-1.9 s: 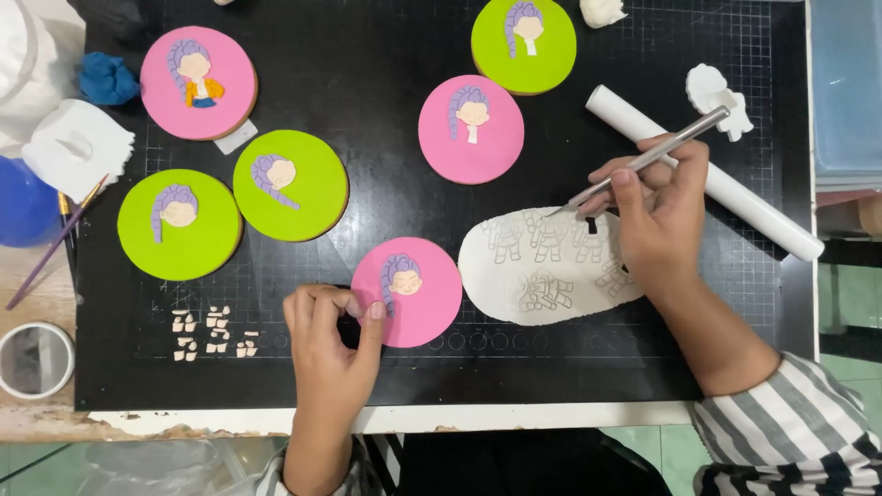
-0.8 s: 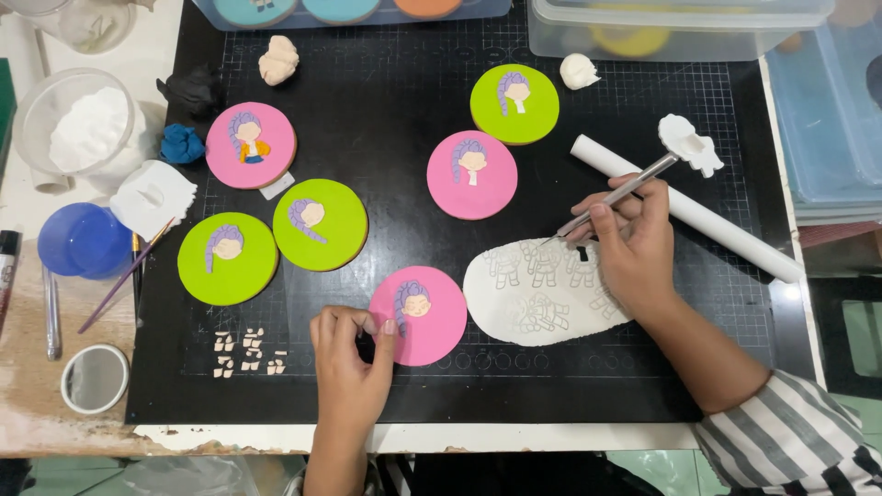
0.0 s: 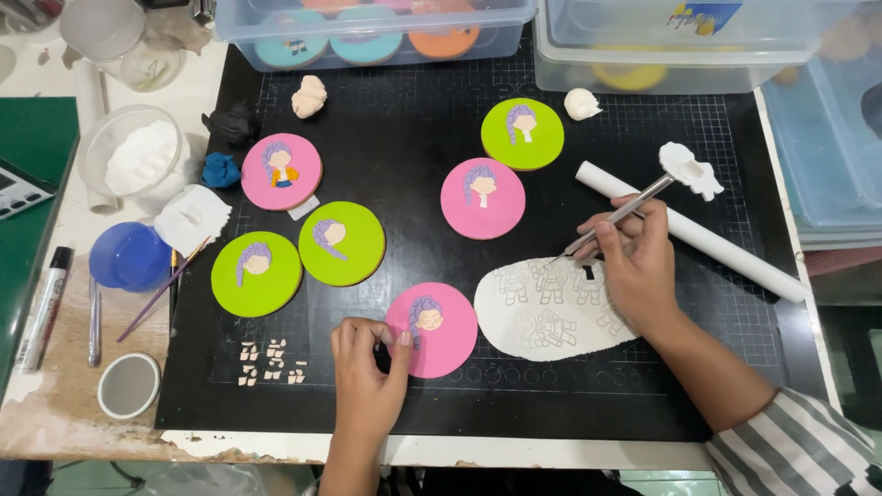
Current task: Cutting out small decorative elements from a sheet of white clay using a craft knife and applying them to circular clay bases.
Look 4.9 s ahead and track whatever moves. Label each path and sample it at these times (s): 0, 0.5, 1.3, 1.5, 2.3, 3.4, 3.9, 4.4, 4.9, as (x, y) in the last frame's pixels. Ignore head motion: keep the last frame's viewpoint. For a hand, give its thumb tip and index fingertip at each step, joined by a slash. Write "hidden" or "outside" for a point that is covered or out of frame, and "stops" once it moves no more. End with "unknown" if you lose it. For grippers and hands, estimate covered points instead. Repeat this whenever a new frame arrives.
metal craft knife: (613, 219) (614, 218) (605, 215) (606, 215) (609, 216) (643, 219) (683, 234) (585, 412) (522, 430)
pink disc with purple-haired figure: (430, 329) (430, 329) (430, 329) (430, 329) (430, 329) (430, 329) (429, 332) (439, 360) (439, 362)
small white clay shirt cutout: (549, 266) (552, 264) (548, 271) (548, 270) (551, 269) (438, 346) (433, 342) (447, 373) (449, 375)
left hand: (406, 337)/(393, 346) (426, 341)/(416, 329) (533, 290)/(543, 268) (533, 288)/(541, 269) (545, 285)/(542, 275) (425, 360)/(421, 353) (452, 384)/(388, 323) (472, 408)/(406, 349) (457, 418)/(428, 389)
right hand: (601, 222)/(615, 209) (604, 221)/(615, 210) (601, 216)/(609, 200) (602, 215)/(607, 198) (611, 214)/(613, 196) (637, 216)/(645, 206) (688, 225)/(695, 220) (535, 385)/(531, 373) (483, 407)/(500, 418)

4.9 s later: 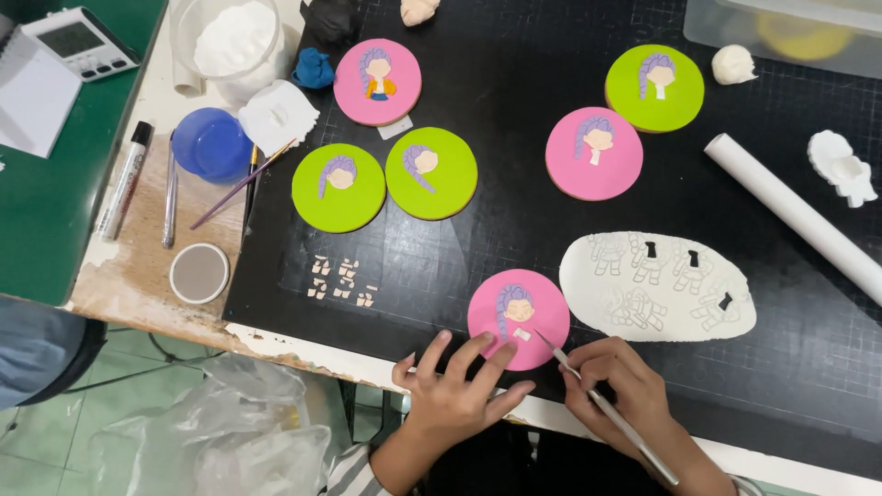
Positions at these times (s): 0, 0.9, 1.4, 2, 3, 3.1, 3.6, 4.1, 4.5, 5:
metal craft knife: (606, 408) (607, 413) (600, 407) (604, 411) (602, 414) (602, 414) (601, 412) (601, 411) (636, 421) (649, 426)
left hand: (535, 381)/(509, 345) (537, 386)/(525, 351) (536, 382)/(522, 344) (536, 378)/(508, 331) (540, 377)/(512, 328) (540, 377)/(512, 328) (540, 376)/(513, 330) (539, 373)/(519, 332) (540, 375)/(522, 336) (541, 379)/(524, 327)
right hand: (564, 375)/(585, 391) (561, 378)/(582, 391) (557, 376)/(575, 385) (562, 378)/(580, 388) (559, 385)/(576, 397) (559, 386)/(576, 396) (558, 386)/(577, 396) (557, 382)/(576, 394) (597, 386)/(614, 405) (615, 390)/(627, 410)

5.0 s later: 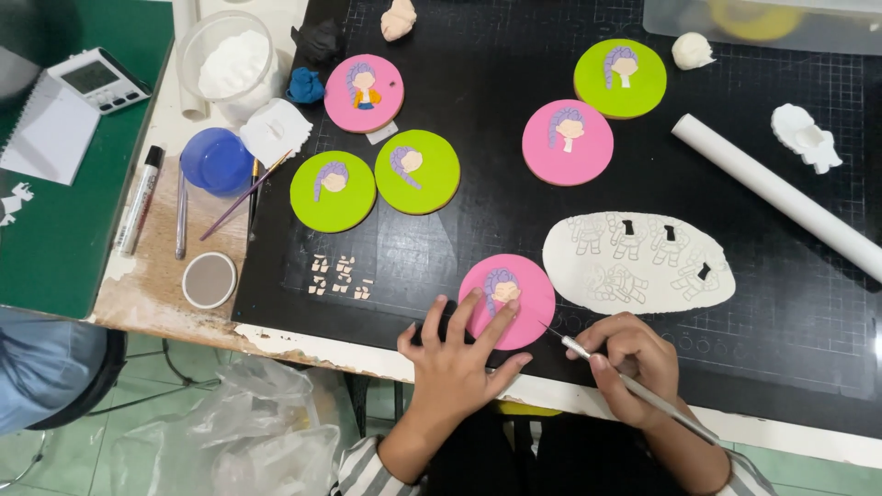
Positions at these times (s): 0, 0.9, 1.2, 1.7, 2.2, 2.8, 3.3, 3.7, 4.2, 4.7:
metal craft knife: (631, 384) (662, 399) (672, 402) (661, 398) (662, 398) (670, 401) (672, 399) (685, 398) (685, 383) (759, 363)
pink disc with purple-haired figure: (507, 300) (503, 237) (503, 93) (512, 77) (502, 77) stops
green disc with purple-haired head: (418, 171) (418, 171) (418, 171) (418, 171) (418, 171) (427, 178) (507, 289) (502, 290) (502, 278) (504, 267)
small white clay shirt cutout: (510, 307) (504, 240) (512, 92) (514, 76) (506, 81) stops
left hand: (531, 353)/(511, 304) (520, 301)/(544, 184) (534, 139)/(552, 26) (534, 119)/(542, 2) (479, 189)/(474, 75) (446, 229)/(468, 127) (510, 349)/(568, 255) (547, 335)/(520, 253) (530, 326)/(531, 246) (538, 307)/(522, 237)
right hand: (597, 354)/(611, 372) (627, 366)/(646, 380) (636, 368)/(650, 383) (626, 368)/(643, 385) (629, 366)/(642, 382) (642, 366)/(652, 382) (645, 364)/(656, 380) (661, 364)/(677, 372) (672, 353)/(688, 366) (762, 334)/(774, 342)

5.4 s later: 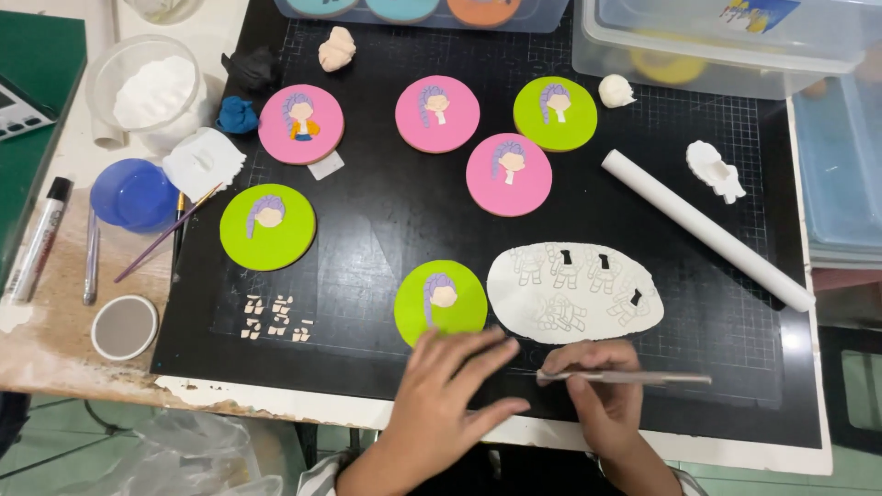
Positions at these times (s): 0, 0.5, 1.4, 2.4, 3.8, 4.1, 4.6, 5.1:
metal craft knife: (613, 376) (658, 380) (672, 298) (651, 300) (646, 311) (647, 310) (659, 312) (656, 310)
left hand: (527, 407)/(513, 347) (535, 395)/(531, 387) (548, 455)/(494, 423) (540, 440)/(485, 424) (536, 438)/(487, 418) stops
right hand: (575, 379)/(586, 367) (621, 383)/(626, 380) (628, 299)/(640, 292) (608, 304)/(618, 293) (600, 312)/(612, 301) (602, 313)/(613, 301) (612, 310)/(624, 299) (610, 310)/(620, 299)

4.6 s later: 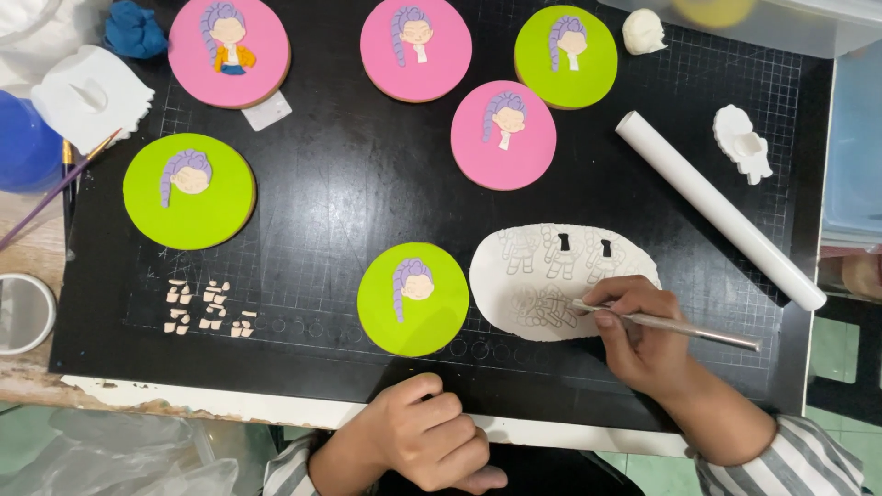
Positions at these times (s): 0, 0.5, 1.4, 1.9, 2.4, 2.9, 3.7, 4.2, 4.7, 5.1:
metal craft knife: (660, 324) (657, 322) (651, 321) (647, 321) (650, 319) (653, 319) (653, 324) (645, 320) (637, 324) (635, 323)
right hand: (605, 315)/(620, 305) (603, 315)/(616, 305) (595, 316)/(613, 305) (590, 315)/(610, 303) (595, 311)/(612, 301) (599, 310)/(616, 300) (593, 310)/(605, 316) (589, 312)/(604, 300) stops

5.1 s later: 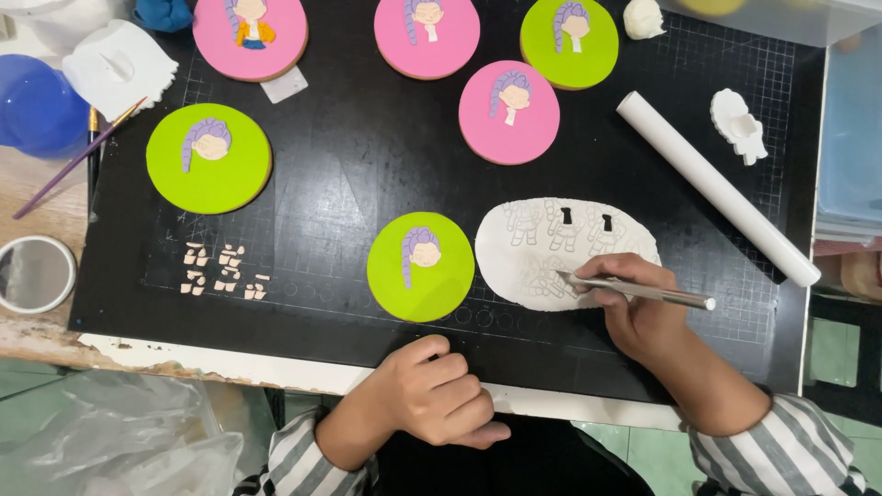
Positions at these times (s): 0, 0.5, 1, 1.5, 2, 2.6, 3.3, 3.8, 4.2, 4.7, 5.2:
metal craft knife: (635, 289) (636, 292) (637, 295) (637, 296) (640, 280) (638, 305) (635, 304) (634, 301) (630, 299) (625, 305) (623, 306)
right hand: (604, 291)/(606, 263) (601, 294)/(610, 269) (602, 299)/(605, 271) (603, 302)/(609, 270) (614, 287)/(622, 253) (610, 306)/(616, 283) (606, 306)/(610, 282) (602, 301)/(585, 275) (608, 303)/(617, 260) (608, 308)/(622, 263) (605, 310)/(619, 265)

